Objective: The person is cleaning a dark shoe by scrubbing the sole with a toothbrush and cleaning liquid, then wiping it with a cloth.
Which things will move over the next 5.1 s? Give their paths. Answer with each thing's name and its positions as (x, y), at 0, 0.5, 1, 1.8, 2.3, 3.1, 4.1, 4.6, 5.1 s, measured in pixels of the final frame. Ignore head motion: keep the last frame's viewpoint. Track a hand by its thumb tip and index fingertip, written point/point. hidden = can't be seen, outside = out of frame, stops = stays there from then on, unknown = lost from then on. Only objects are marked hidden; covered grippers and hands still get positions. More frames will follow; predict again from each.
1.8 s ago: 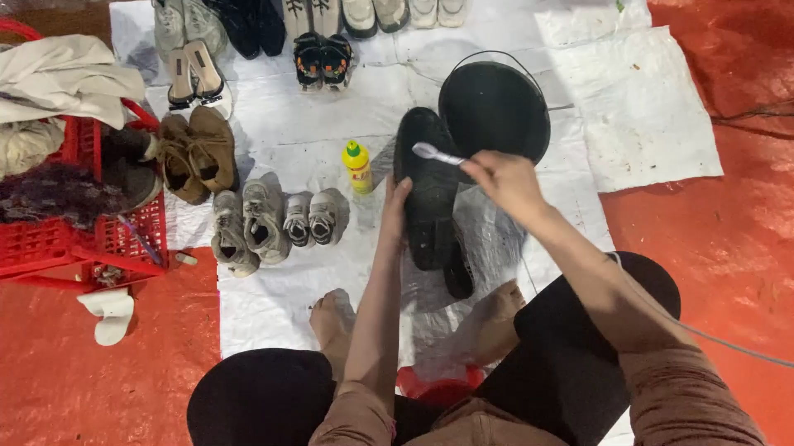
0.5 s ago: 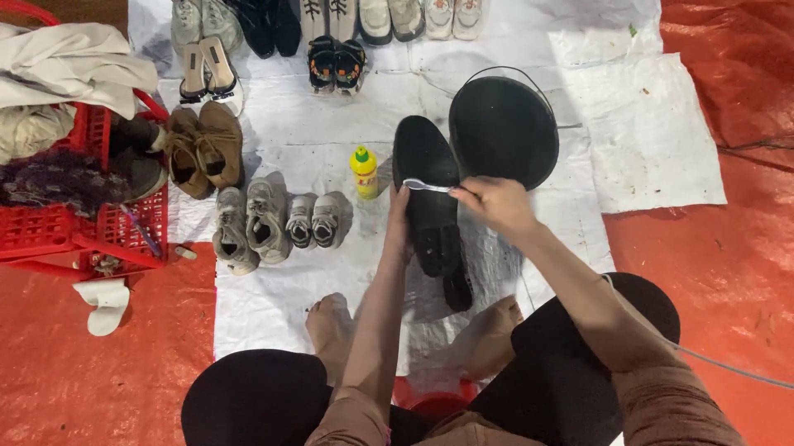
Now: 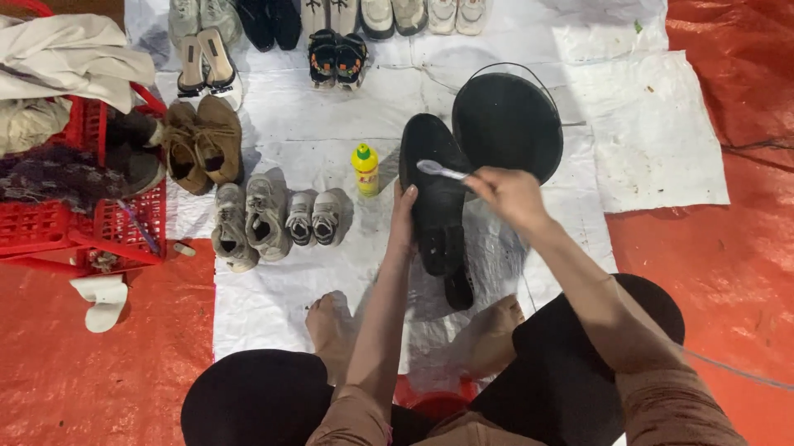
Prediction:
dark brown perforated shoe: (434, 193) (427, 190) (420, 188) (415, 186) (413, 183) (405, 178) (415, 181) (380, 179) (404, 179)
white and purple toothbrush: (462, 176) (454, 188) (460, 188) (465, 190) (473, 186) (483, 179) (470, 204) (513, 177) (547, 156)
left hand: (418, 172)/(401, 165) (389, 172)/(408, 169) (380, 165)/(404, 164) (372, 165)/(402, 164) (371, 168)/(400, 163) (360, 158)/(393, 167) (376, 169)/(382, 168) (340, 165)/(361, 168) (368, 157)/(392, 179)
right hand: (468, 178)/(476, 189) (462, 190)/(475, 196) (467, 192)/(481, 199) (469, 193)/(481, 198) (479, 187)/(489, 196) (486, 183)/(494, 184) (472, 205)/(482, 204) (524, 178)/(531, 182) (555, 156)/(566, 170)

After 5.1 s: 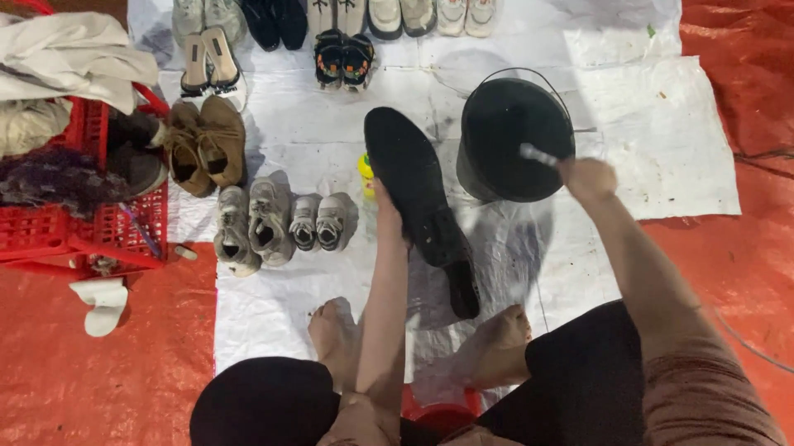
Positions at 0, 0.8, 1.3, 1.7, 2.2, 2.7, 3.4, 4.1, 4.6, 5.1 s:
dark brown perforated shoe: (412, 186) (436, 192) (437, 189) (469, 206) (474, 210) (448, 188) (402, 242) stops
white and purple toothbrush: (556, 162) (471, 207) (490, 195) (488, 174) (516, 149) (515, 160) (489, 184) (483, 190) (482, 200) (477, 198)
yellow cleaning liquid bottle: (367, 176) (367, 176) (367, 176) (367, 176) (367, 176) (367, 176) (367, 176) (385, 169) (392, 112) (387, 114)
left hand: (376, 164)/(398, 184) (399, 162)/(420, 170) (390, 167)/(417, 172) (431, 177)/(441, 186) (445, 171)/(442, 181) (460, 195)/(417, 186) (420, 258)/(397, 231) (393, 178)/(367, 158) (420, 143)/(445, 145) (416, 148)/(441, 148)
right hand: (565, 163)/(575, 177) (479, 206)/(485, 209) (498, 194)/(508, 201) (491, 179)/(507, 190) (523, 154)/(541, 173) (520, 169)/(521, 184) (503, 188)/(499, 193) (489, 204)/(490, 198) stops

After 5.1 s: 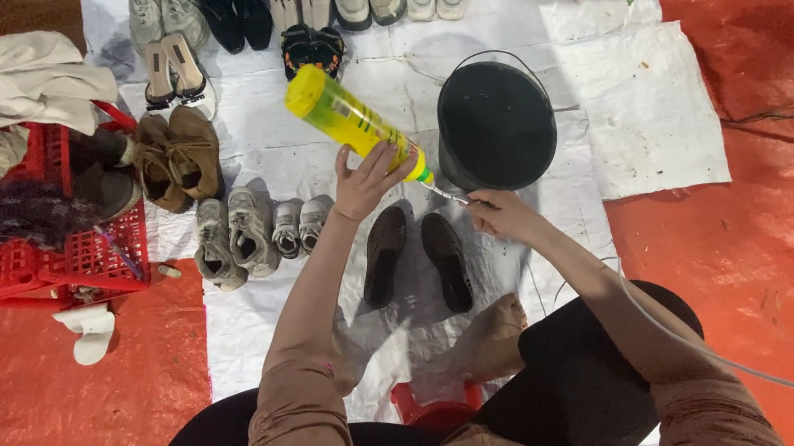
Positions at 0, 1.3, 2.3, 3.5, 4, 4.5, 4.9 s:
dark brown perforated shoe: (385, 256) (385, 255) (435, 182) (415, 184) (421, 175) (406, 174) (400, 181)
white and purple toothbrush: (459, 199) (458, 185) (465, 192) (448, 201) (477, 166) (496, 141) (483, 154)
yellow cleaning liquid bottle: (355, 124) (361, 179) stops
left hand: (392, 154)/(416, 153) (387, 238)/(388, 248) (440, 216)/(431, 204) (439, 198)/(419, 198) (451, 184)/(453, 198) (438, 190)/(435, 221) (441, 193)/(437, 217)
right hand: (473, 207)/(472, 198) (474, 188)/(467, 190) (475, 201)/(475, 201) (467, 206)/(470, 198) (481, 182)/(479, 176) (496, 161)/(499, 161) (489, 166)/(494, 173)

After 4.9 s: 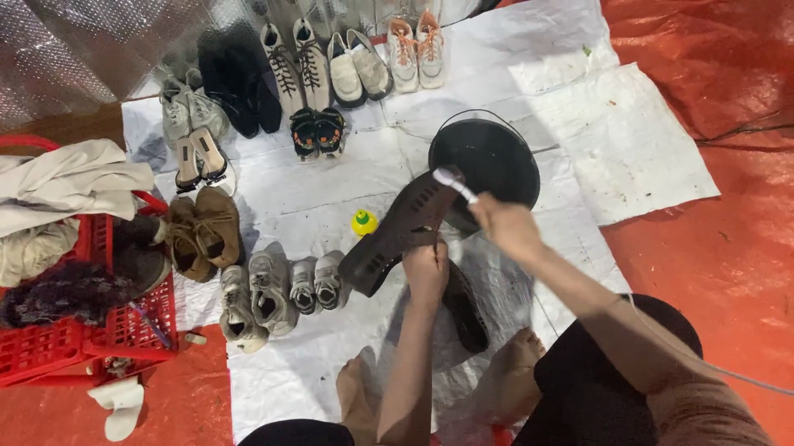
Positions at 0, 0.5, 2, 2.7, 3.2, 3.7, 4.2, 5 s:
dark brown perforated shoe: (399, 228) (403, 227) (396, 218) (429, 214) (422, 220) (426, 227) (416, 223) (417, 222)
white and purple toothbrush: (469, 196) (456, 210) (499, 173) (456, 212) (459, 210) (456, 218) (447, 231) (464, 207)
left hand: (436, 234)/(437, 256) (439, 239)/(437, 256) (409, 226)/(402, 229) (423, 232)/(422, 226) (422, 237)/(426, 234) (399, 231)/(406, 233) (393, 230)/(409, 222) (398, 229)/(418, 220)
right hand: (475, 205)/(482, 211) (463, 220)/(473, 226) (500, 183)/(505, 189) (465, 220)/(468, 216) (466, 213)/(467, 215) (463, 221)/(466, 213) (459, 232)/(460, 222) (470, 216)/(470, 217)

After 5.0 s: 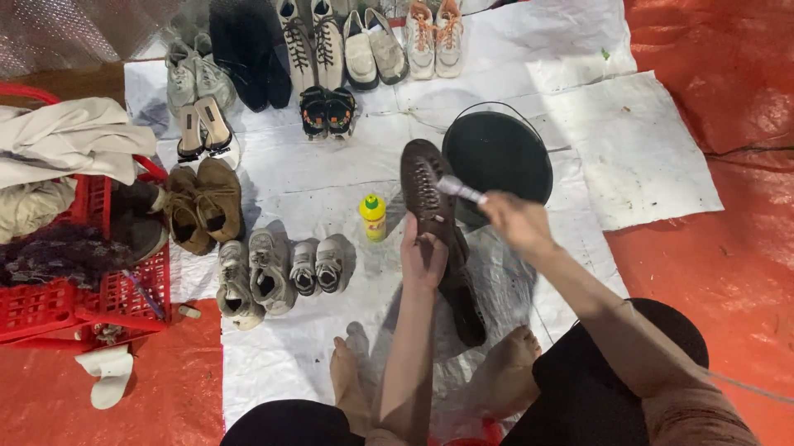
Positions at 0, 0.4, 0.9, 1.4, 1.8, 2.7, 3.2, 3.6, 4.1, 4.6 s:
dark brown perforated shoe: (429, 208) (427, 208) (434, 206) (439, 212) (403, 258) (422, 242) (441, 217) (436, 214) (427, 225) (422, 226)
white and purple toothbrush: (478, 197) (484, 194) (460, 224) (486, 193) (498, 180) (518, 192) (475, 225) (468, 215) (489, 182) (462, 214)
left hand: (410, 214)/(431, 206) (411, 212)/(430, 206) (415, 209)/(431, 204) (414, 218)/(427, 210) (415, 247)/(404, 260) (408, 246)/(413, 242) (432, 229)/(432, 223) (438, 218)/(429, 215) (448, 239)/(446, 228) (449, 239)/(445, 223)
right hand: (483, 206)/(483, 207) (484, 208)/(488, 203) (471, 220)/(476, 214) (485, 209)/(489, 201) (499, 190)/(504, 191) (529, 182)/(540, 189) (490, 225)/(494, 219) (474, 213)/(486, 221) (492, 195)/(497, 195) (474, 226)/(479, 224)

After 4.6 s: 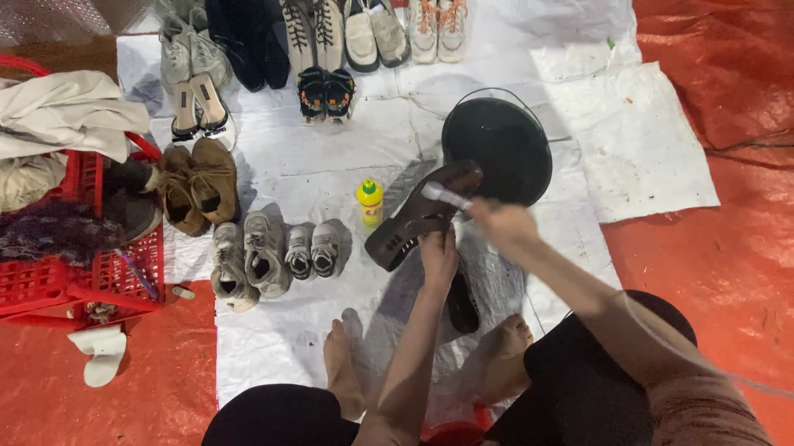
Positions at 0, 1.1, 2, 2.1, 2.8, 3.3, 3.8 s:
dark brown perforated shoe: (422, 214) (413, 279) (413, 279) (413, 279) (413, 279) (413, 279) (405, 266)
white and purple toothbrush: (463, 203) (470, 207) (484, 217) (486, 215) (485, 211) (487, 209) (492, 195)
yellow cleaning liquid bottle: (370, 202) (370, 202) (404, 153) (413, 152) (375, 213) (370, 205) (369, 203)
left hand: (448, 228)/(445, 212) (358, 214)/(383, 214) (435, 177)/(393, 143) (440, 182)/(400, 143) (360, 211)/(375, 206) (353, 210)/(370, 200) (393, 248)/(394, 251)
right hand: (474, 215)/(479, 213) (479, 212)/(480, 211) (478, 204)/(469, 208) (481, 204)/(471, 208) (482, 206)/(472, 208) (485, 207)/(477, 203) (482, 209)/(479, 187)

